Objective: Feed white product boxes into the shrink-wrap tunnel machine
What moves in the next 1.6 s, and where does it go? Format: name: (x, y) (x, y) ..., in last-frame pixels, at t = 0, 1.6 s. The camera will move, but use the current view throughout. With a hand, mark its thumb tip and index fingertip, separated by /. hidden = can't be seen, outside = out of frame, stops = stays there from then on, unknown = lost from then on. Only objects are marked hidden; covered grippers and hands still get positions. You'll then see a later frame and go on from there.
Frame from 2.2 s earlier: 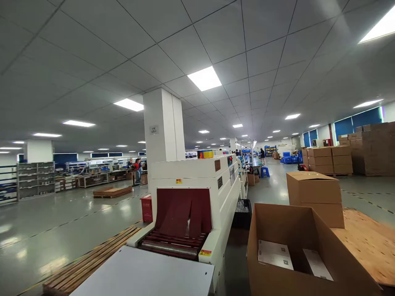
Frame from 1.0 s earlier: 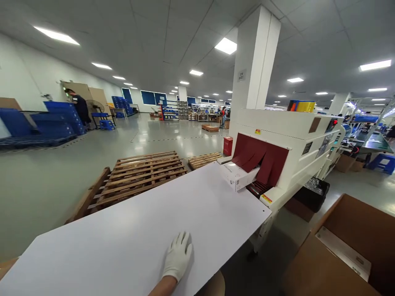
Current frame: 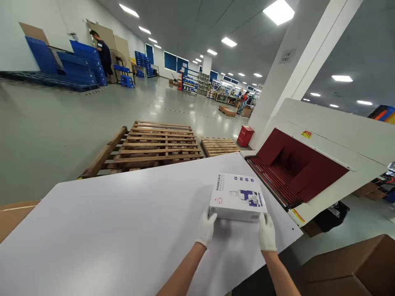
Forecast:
white product box with blue print: (238, 197) (215, 218)
left hand: (216, 215)/(216, 203) (187, 203)/(188, 200)
right hand: (261, 212)/(261, 212) (227, 239)/(227, 202)

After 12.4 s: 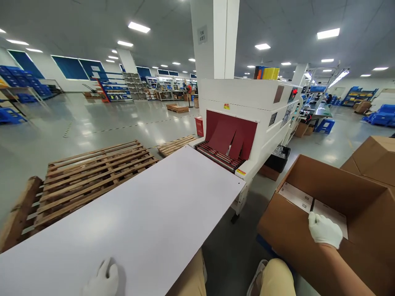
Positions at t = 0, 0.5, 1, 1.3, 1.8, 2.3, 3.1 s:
white product box with blue print: hidden (217, 153) (217, 153) (217, 153) (207, 167) (196, 206) (197, 205)
left hand: (114, 262)/(109, 259) (115, 262)/(112, 257) (173, 221)/(166, 216) (196, 207)/(193, 199) (188, 190)/(182, 184) (136, 223)/(143, 224) (139, 216)/(133, 216)

